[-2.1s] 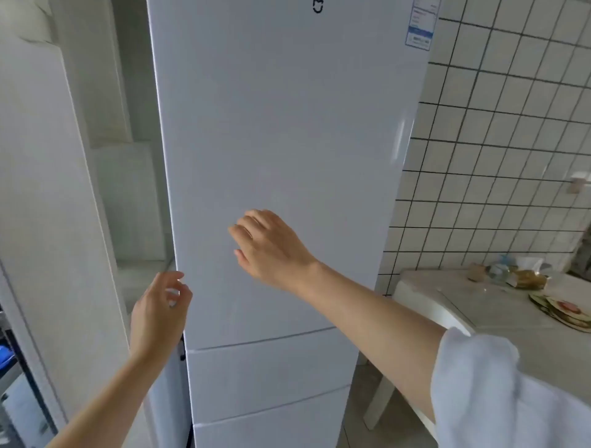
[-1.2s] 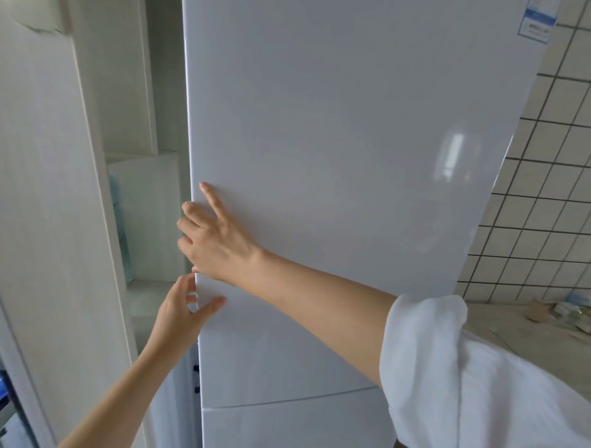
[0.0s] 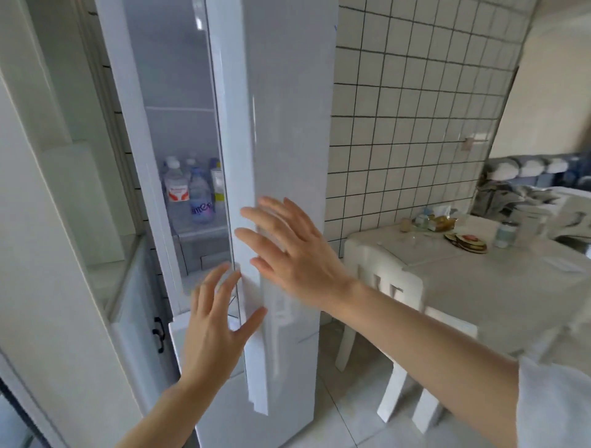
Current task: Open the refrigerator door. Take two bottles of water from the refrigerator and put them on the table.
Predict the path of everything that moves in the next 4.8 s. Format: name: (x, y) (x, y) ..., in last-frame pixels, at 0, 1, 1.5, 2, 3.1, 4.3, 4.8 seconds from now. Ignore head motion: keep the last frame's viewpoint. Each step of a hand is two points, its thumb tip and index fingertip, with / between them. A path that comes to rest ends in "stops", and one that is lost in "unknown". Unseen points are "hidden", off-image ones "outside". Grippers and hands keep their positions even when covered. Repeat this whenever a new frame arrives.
white refrigerator door: (277, 176) (393, 179) (377, 157) (373, 156) (332, 208) stops
left hand: (265, 309)/(242, 274) (479, 303)/(493, 259) (481, 270)/(504, 244) (478, 267)/(501, 247) (321, 286)/(321, 268) (201, 205)/(179, 194) (194, 201)/(169, 196)
right hand: (256, 246)/(245, 225) (520, 223)/(530, 195) (531, 193)/(528, 183) (530, 194)/(531, 181) (358, 243)/(353, 229) (254, 186)/(267, 177) (253, 188)/(269, 181)

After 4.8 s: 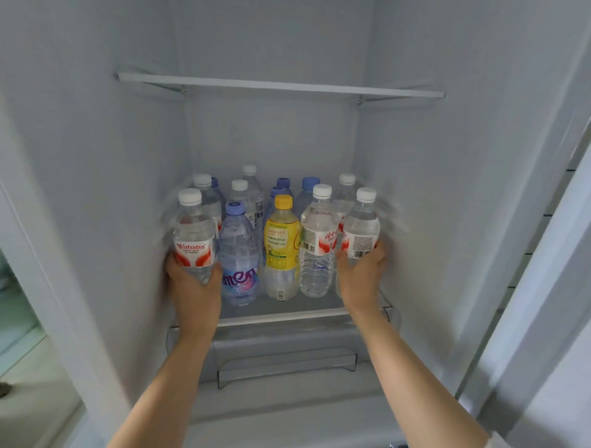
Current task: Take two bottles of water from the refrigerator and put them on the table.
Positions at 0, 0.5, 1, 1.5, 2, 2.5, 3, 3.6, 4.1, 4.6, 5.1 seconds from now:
red-label water bottle with white cap: (195, 248) (194, 251) (200, 260) outside hidden hidden hidden hidden outside outside outside
red-label water bottle with white cap: (359, 240) (362, 244) (362, 251) outside hidden hidden hidden hidden outside outside outside
left hand: (222, 265)/(181, 250) (220, 268)/(185, 260) (231, 279)/(195, 269) outside unknown
right hand: (338, 252)/(373, 239) (337, 251)/(370, 242) (331, 255)/(367, 238) outside unknown

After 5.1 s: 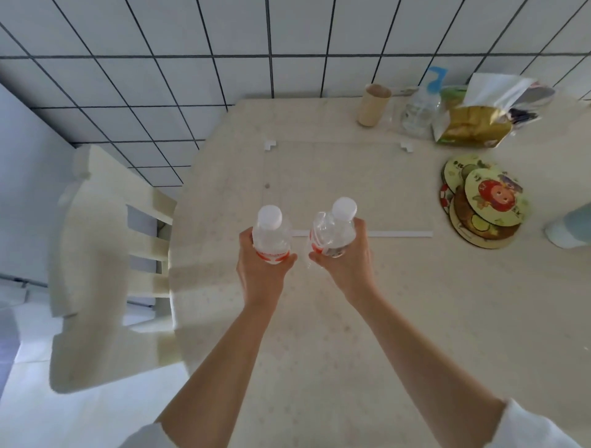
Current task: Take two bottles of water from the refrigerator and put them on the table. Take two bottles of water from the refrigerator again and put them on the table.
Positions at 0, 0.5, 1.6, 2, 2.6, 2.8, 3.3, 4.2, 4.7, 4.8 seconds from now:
left hand: (299, 256)/(262, 231) (301, 258)/(262, 228) outside outside unknown
right hand: (310, 254)/(341, 221) (300, 253)/(332, 219) outside outside unknown

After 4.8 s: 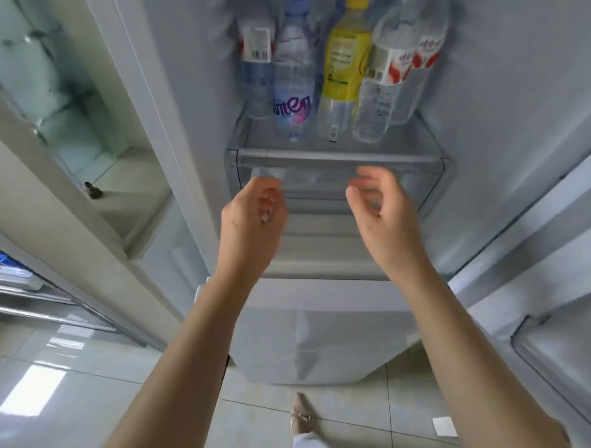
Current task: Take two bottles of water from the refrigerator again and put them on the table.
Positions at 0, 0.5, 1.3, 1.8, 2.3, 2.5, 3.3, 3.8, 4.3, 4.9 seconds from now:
blue water bottle with purple logo: (294, 74) (294, 74) (285, 76) (297, 87) (279, 269) (278, 378) outside hidden hidden outside
red-label water bottle with white cap: (386, 72) (386, 72) (410, 75) (428, 88) (387, 288) (387, 435) hidden hidden hidden hidden
left hand: (277, 203)/(283, 189) (298, 92)/(273, 66) (314, 93)/(278, 81) (328, 115)/(288, 90) (299, 323)/(269, 270) (295, 445)/(270, 362) unknown
right hand: (350, 187)/(356, 170) (378, 85)/(417, 66) (378, 88)/(414, 78) (397, 97)/(434, 85) (343, 308)/(402, 287) outside/(402, 435) unknown

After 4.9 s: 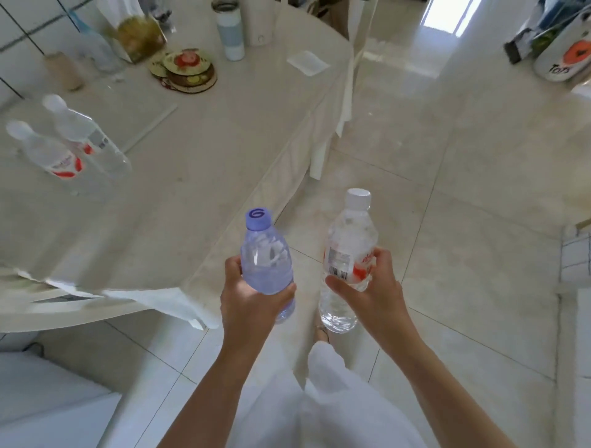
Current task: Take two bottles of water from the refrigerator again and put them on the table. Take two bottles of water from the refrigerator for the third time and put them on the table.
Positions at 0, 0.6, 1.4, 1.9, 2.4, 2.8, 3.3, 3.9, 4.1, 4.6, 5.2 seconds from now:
blue water bottle with purple logo: (267, 265) (233, 174) (133, 101) (122, 110) (121, 121) (119, 118) (122, 119) (122, 119) (122, 119) hidden hidden
red-label water bottle with white cap: (349, 261) (298, 133) (164, 67) (141, 75) (140, 80) (143, 86) (144, 87) (144, 87) (144, 87) hidden hidden
left hand: (293, 284)/(260, 264) (259, 177)/(231, 189) (157, 105)/(131, 110) (142, 115)/(114, 106) (141, 120)/(117, 124) (140, 118)/(110, 127) (155, 137)/(135, 131) (263, 198)/(252, 186) (296, 228)/(286, 227) (422, 444)/outside outside
right hand: (327, 279)/(357, 254) (289, 161)/(304, 129) (168, 95)/(171, 68) (144, 97)/(147, 74) (144, 106)/(144, 80) (149, 108)/(151, 89) (184, 114)/(176, 106) (255, 160)/(243, 160) (284, 193)/(271, 194) (386, 388)/(370, 402) outside

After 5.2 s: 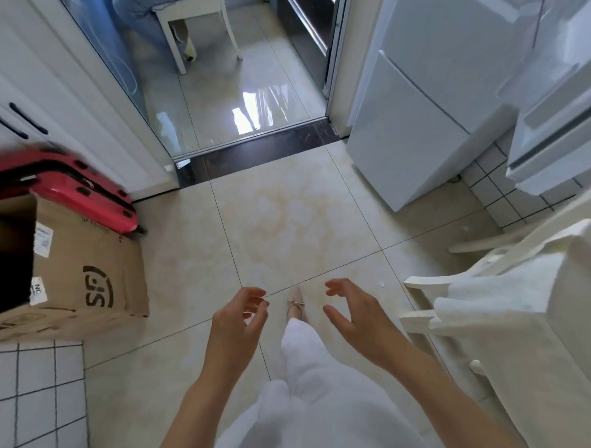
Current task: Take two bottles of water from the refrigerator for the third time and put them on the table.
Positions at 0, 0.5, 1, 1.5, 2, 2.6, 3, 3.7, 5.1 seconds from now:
left hand: (263, 305)/(266, 298) (296, 155)/(301, 147) (298, 67)/(306, 58) outside outside outside outside outside outside
right hand: (324, 303)/(324, 283) (327, 148)/(330, 135) (345, 57)/(352, 52) outside outside outside outside outside outside

